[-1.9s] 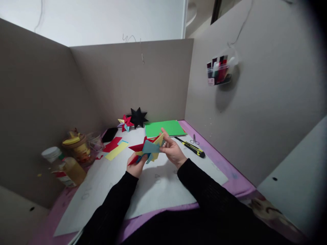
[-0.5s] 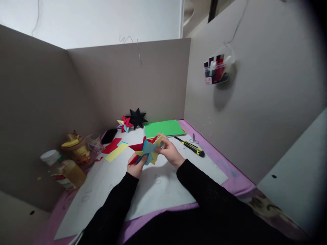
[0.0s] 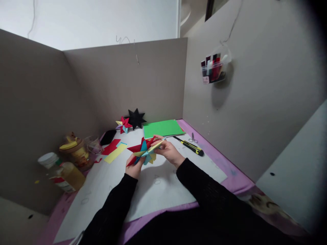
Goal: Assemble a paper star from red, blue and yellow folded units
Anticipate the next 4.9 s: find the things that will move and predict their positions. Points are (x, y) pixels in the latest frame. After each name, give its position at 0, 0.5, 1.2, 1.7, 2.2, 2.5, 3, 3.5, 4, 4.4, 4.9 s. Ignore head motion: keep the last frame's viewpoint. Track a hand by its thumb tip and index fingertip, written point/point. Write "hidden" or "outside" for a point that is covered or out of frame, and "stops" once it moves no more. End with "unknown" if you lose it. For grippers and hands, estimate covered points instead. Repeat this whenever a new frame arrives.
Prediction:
large red, blue and yellow paper star: (145, 150) (144, 149) (149, 150) (148, 150) (145, 150) (147, 151) (151, 156) (151, 160) (146, 158) (147, 157) (148, 152)
left hand: (145, 155)/(144, 151) (144, 153)/(143, 149) (147, 156)/(146, 151) (146, 155)/(145, 150) (145, 155)/(144, 150) (146, 156)/(145, 151) (150, 159)/(150, 154) (125, 162)/(146, 158) (143, 164)/(149, 157) (144, 159)/(145, 155) (144, 155)/(145, 152)
right hand: (154, 151)/(152, 145) (155, 147)/(168, 128) (156, 155)/(151, 148) (155, 149)/(157, 137) (155, 149)/(155, 149) (154, 150)/(153, 146) (159, 157)/(155, 154) (159, 158)/(154, 157) (154, 157)/(152, 158) (154, 154)/(152, 152) (154, 147)/(153, 143)

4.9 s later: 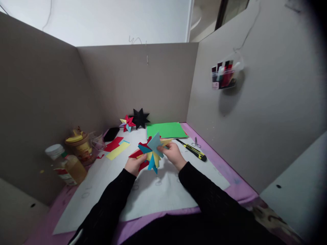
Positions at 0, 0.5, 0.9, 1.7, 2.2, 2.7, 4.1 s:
left hand: (148, 154)/(149, 151) (149, 154)/(152, 152) (147, 157)/(148, 150) (147, 158)/(148, 151) (146, 154)/(147, 150) (143, 153)/(142, 153) (142, 152)/(142, 153)
right hand: (158, 147)/(157, 144) (157, 146)/(157, 145) (158, 150)/(156, 146) (159, 150)/(157, 150) (156, 148)/(152, 143) (155, 151)/(150, 144) (153, 152)/(151, 148)

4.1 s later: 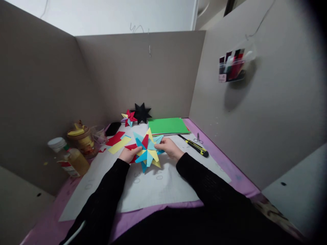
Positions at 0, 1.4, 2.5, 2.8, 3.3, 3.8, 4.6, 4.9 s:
large red, blue and yellow paper star: (148, 150) (149, 147) (149, 146) (149, 146) (148, 146) (145, 141) (147, 143) (150, 145)
left hand: (143, 146)/(143, 147) (140, 155)/(146, 148) (142, 154)/(149, 152) (142, 155)/(150, 154) (141, 154)/(149, 151) (140, 143)/(139, 141) (142, 145)/(141, 143) (145, 148)/(144, 146)
right hand: (154, 147)/(153, 143) (156, 149)/(161, 144) (157, 146)/(161, 135) (157, 145)/(161, 137) (159, 142)/(164, 138) (159, 140)/(164, 127) (157, 144)/(155, 138) (155, 147)/(153, 143)

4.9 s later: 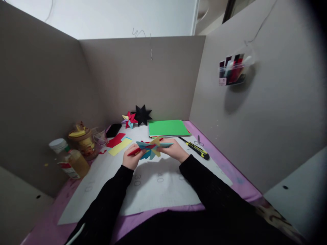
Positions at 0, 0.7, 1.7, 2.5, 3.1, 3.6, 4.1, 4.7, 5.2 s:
large red, blue and yellow paper star: (151, 147) (148, 153) (149, 152) (149, 151) (150, 164) (151, 163) (151, 161) (153, 156) (153, 154)
left hand: (146, 150)/(145, 148) (124, 151)/(147, 148) (145, 151)/(148, 148) (145, 151)/(147, 146) (147, 159)/(150, 156) (148, 161)/(150, 158) (149, 159)/(152, 156) (149, 154)/(149, 151) (148, 153)/(147, 149)
right hand: (156, 149)/(154, 145) (158, 149)/(155, 148) (155, 147)/(154, 146) (155, 143)/(155, 140) (156, 152)/(153, 144) (153, 157)/(152, 144) (153, 155)/(157, 152) (155, 149)/(160, 151) (156, 148)/(159, 150)

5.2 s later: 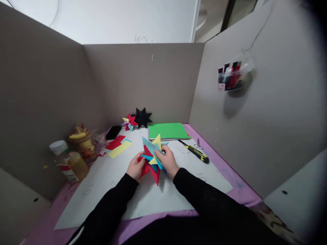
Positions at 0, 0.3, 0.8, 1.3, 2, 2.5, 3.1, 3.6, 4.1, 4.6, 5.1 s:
left hand: (148, 156)/(147, 152) (148, 156)/(146, 153) (149, 158)/(146, 157) (149, 159)/(147, 157) (150, 159)/(149, 157) (147, 158)/(141, 152) (141, 154)/(133, 144) (136, 152)/(134, 144) (143, 154)/(129, 142) (143, 153)/(128, 140) (143, 155)/(139, 153)
right hand: (156, 151)/(159, 153) (158, 150)/(160, 152) (158, 149)/(160, 151) (158, 149)/(159, 151) (158, 150)/(160, 152) (158, 151)/(160, 152) (157, 154)/(154, 150) (156, 153)/(157, 150) (157, 155)/(164, 135) (156, 157)/(153, 155) (155, 156)/(152, 153)

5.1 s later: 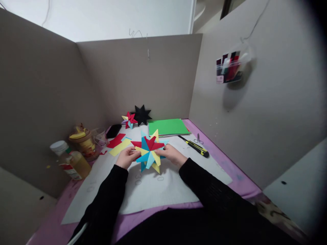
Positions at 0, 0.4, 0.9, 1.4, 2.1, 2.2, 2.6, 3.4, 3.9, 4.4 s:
large red, blue and yellow paper star: (150, 151) (147, 154) (149, 159) (145, 153) (150, 160) (150, 160) (149, 162) (151, 163) stops
left hand: (142, 152)/(138, 150) (143, 155)/(139, 156) (145, 157)/(143, 160) (142, 153)/(142, 155) (141, 157)/(136, 151) (141, 158)/(135, 151) (144, 159)/(147, 159) (152, 169)/(150, 151) (150, 164)/(148, 149) (154, 158)/(154, 150)
right hand: (154, 152)/(152, 149) (156, 155)/(151, 153) (156, 159)/(152, 159) (158, 149)/(159, 151) (156, 154)/(158, 146) (156, 155)/(161, 142) (154, 158)/(150, 156) (151, 165)/(149, 153) (151, 165)/(149, 153) (152, 165)/(151, 150)

